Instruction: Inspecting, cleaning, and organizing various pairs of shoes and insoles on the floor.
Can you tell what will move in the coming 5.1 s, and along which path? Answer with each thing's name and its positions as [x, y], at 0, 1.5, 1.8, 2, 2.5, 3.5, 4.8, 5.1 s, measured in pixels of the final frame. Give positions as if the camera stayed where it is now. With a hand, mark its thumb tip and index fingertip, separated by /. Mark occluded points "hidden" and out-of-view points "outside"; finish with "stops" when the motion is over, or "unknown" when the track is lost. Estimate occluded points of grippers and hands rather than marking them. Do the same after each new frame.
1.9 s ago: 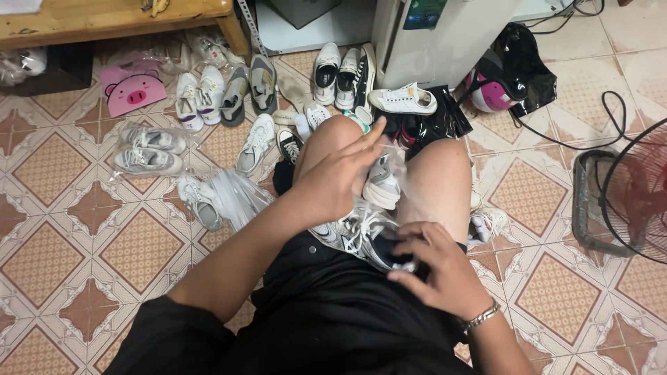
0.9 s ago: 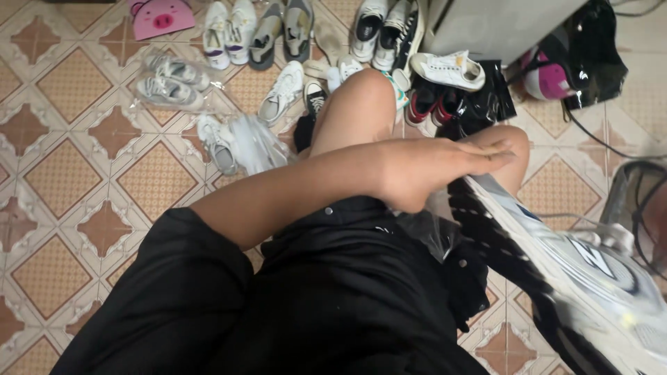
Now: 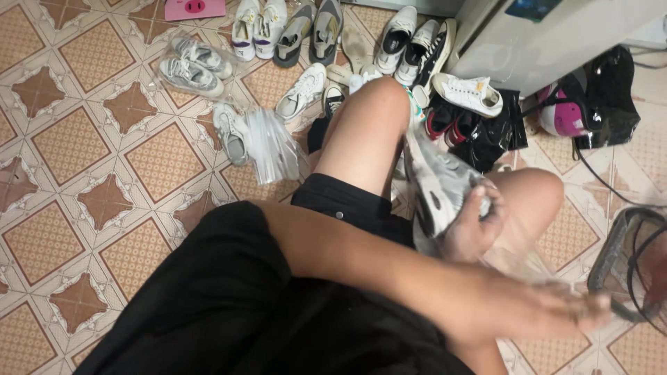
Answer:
grey running sneaker: [443, 187] [170, 140] [176, 189] stops
grey running sneaker: hidden [174, 127] [184, 168] stops
clear plastic shoe bag: [485, 240] [173, 133] [182, 175] stops
left hand: outside/[615, 320] [153, 119]/[154, 105] [242, 182]/[231, 158] [274, 146]/[269, 124] [365, 72]/[364, 80] [362, 74]/[367, 83] [371, 80]/[376, 87] [374, 76]/[378, 86]

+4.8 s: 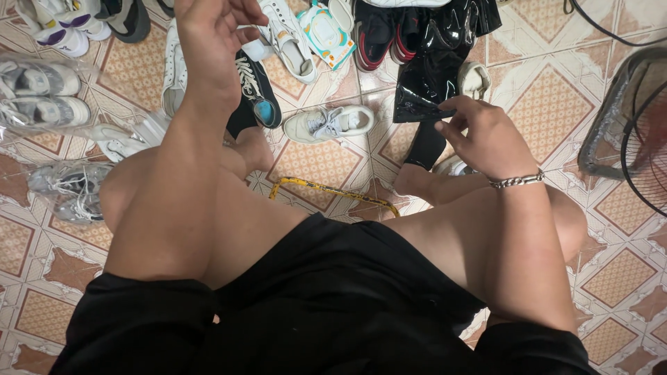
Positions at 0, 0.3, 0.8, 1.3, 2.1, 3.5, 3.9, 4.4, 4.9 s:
white laceless sneaker with yellow trim: [406, 3] [406, 3] [406, 3] [406, 3] [406, 3] [446, 32] [445, 99] [447, 92] [471, 95]
left hand: outside/[242, 1] outside outside outside [339, 75]/[339, 37] [399, 75]/outside [406, 148]/[405, 52] [406, 133]/[413, 71] [421, 104]/[429, 34]
right hand: [439, 127]/[444, 110] [439, 130]/[443, 112] [439, 132]/[442, 113] [444, 129]/[448, 110] [441, 108]/[447, 91] [467, 62]/[477, 45] [477, 132]/[489, 102] [472, 132]/[472, 114] [457, 134]/[468, 119]

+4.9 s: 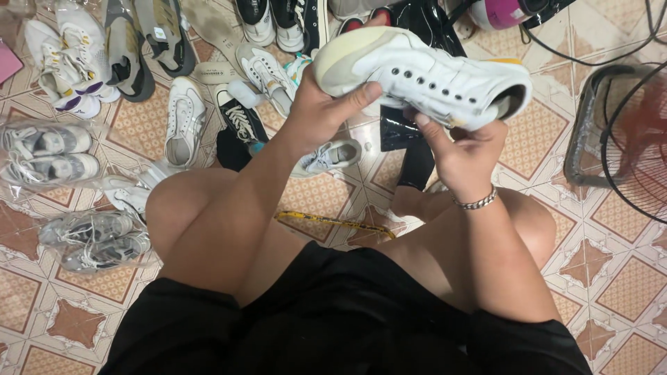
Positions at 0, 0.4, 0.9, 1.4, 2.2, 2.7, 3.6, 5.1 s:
white laceless sneaker with yellow trim: [422, 78] [433, 98] [415, 105] [414, 106] [420, 104] [384, 75] [378, 83] [415, 61]
left hand: [381, 91]/[378, 33] [372, 99]/[350, 23] [352, 96]/[336, 31] [356, 99]/[343, 37] [357, 115]/[355, 57] [355, 79]/[379, 46] [356, 78]/[374, 55] [364, 76]/[350, 79]
right hand: [422, 117]/[428, 102] [417, 126]/[415, 114] [407, 147]/[402, 125] [399, 144]/[402, 122] [396, 143]/[400, 123] [437, 103]/[392, 123] [422, 107]/[374, 106] [471, 66]/[482, 64]

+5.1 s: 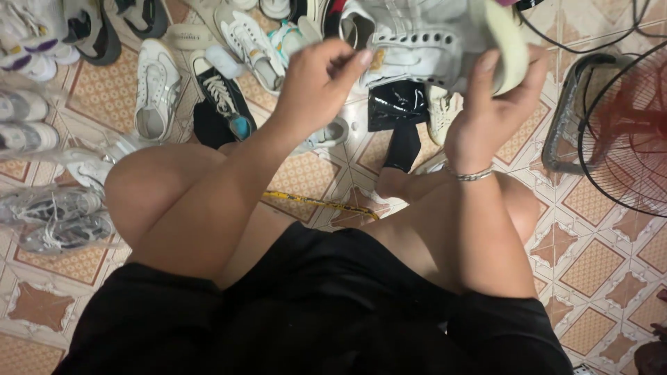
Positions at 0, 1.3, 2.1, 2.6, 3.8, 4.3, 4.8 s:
white laceless sneaker with yellow trim: [427, 44] [369, 70] [356, 76] [354, 81] [353, 84] stops
left hand: [368, 57]/[352, 58] [365, 121]/[375, 76] [369, 125]/[381, 83] [370, 131]/[381, 87] [364, 131]/[376, 87] [364, 132]/[376, 91] [362, 133]/[373, 85]
right hand: [489, 55]/[499, 53] [455, 66]/[517, 42] [427, 72]/[436, 74] [439, 69]/[445, 70] [434, 80]/[442, 81] [427, 84]/[434, 84] [432, 80]/[438, 81]

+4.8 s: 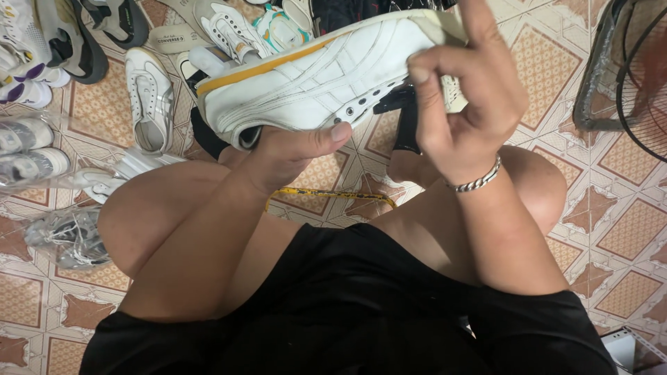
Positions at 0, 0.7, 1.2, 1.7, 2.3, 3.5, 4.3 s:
white laceless sneaker with yellow trim: [321, 78] [313, 80] [312, 79] [314, 77] [312, 83] [308, 83] [307, 80]
left hand: [343, 132]/[353, 73] [341, 128]/[349, 68] [340, 127]/[351, 70] [344, 126]/[354, 66] [339, 124]/[348, 62] [338, 122]/[348, 70] [331, 123]/[344, 70]
right hand: [415, 61]/[422, 61] [405, 69]/[410, 71] [419, 62]/[423, 62] [406, 65]/[414, 62] [408, 69]/[413, 63] [397, 65]/[403, 62] [400, 59]/[407, 57]

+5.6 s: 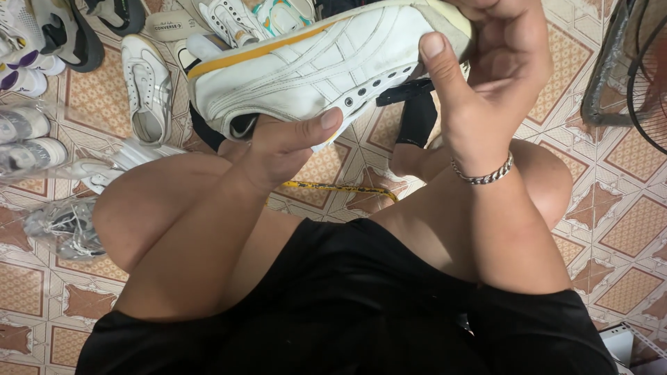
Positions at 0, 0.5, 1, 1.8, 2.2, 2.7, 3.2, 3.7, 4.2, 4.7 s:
white laceless sneaker with yellow trim: [325, 69] [327, 71] [328, 68] [302, 68] [297, 76] stops
left hand: [333, 116]/[348, 72] [333, 117]/[349, 70] [333, 116]/[346, 68] [341, 123]/[349, 71] [348, 122]/[354, 63] [345, 116]/[357, 74] [329, 105]/[344, 66] [345, 116]/[356, 67] [341, 114]/[352, 68] [322, 99]/[337, 59]
right hand: [423, 39]/[466, 14] [423, 39]/[463, 17] [441, 29]/[468, 9] [409, 26]/[421, 28] [406, 33]/[405, 31] [417, 53]/[413, 19] [398, 46]/[409, 37] [393, 53]/[409, 39] [398, 50]/[411, 42] [400, 51]/[411, 43]

